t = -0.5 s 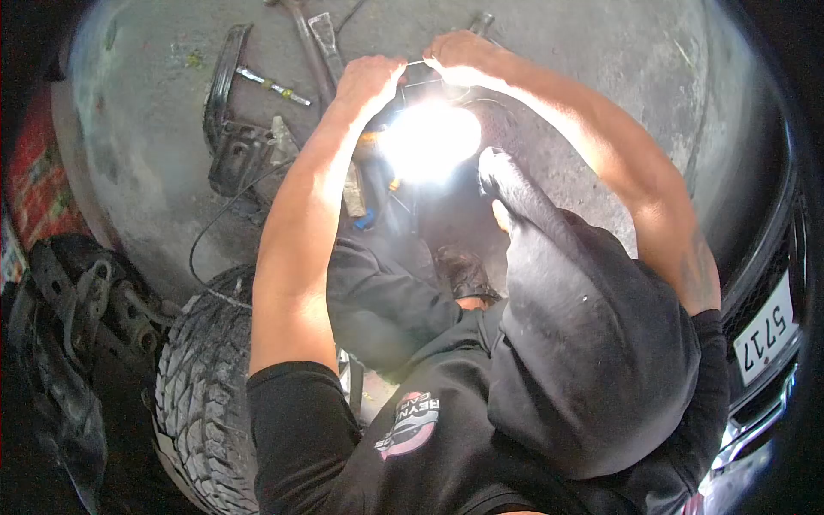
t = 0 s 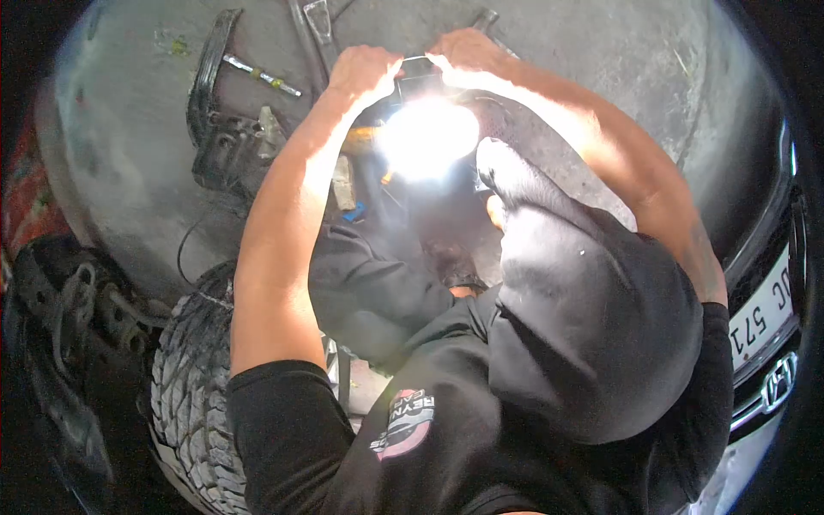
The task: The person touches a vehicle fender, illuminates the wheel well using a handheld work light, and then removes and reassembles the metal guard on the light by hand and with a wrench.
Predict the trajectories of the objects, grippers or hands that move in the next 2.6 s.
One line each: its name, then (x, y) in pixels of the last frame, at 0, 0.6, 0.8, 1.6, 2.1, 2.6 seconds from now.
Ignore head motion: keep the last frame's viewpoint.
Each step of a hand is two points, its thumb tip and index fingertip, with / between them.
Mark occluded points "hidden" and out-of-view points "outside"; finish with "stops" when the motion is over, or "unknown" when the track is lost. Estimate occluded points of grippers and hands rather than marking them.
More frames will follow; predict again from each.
work light with yellow handle: (417, 136) (417, 136) (417, 136) (402, 121) (407, 70) (431, 57)
metal wire light guard: (424, 79) (423, 76) (429, 78) (406, 78) hidden hidden
left hand: (394, 76)/(388, 73) (391, 79)/(391, 77) (399, 80)/(396, 79) (370, 145)/(364, 114) (387, 115)/(358, 88) (409, 109)/(372, 80)
right hand: (443, 69)/(443, 65) (445, 64)/(447, 65) (442, 59)/(441, 62) (441, 91)/(420, 74) (464, 99)/(470, 59) (484, 74)/(448, 50)

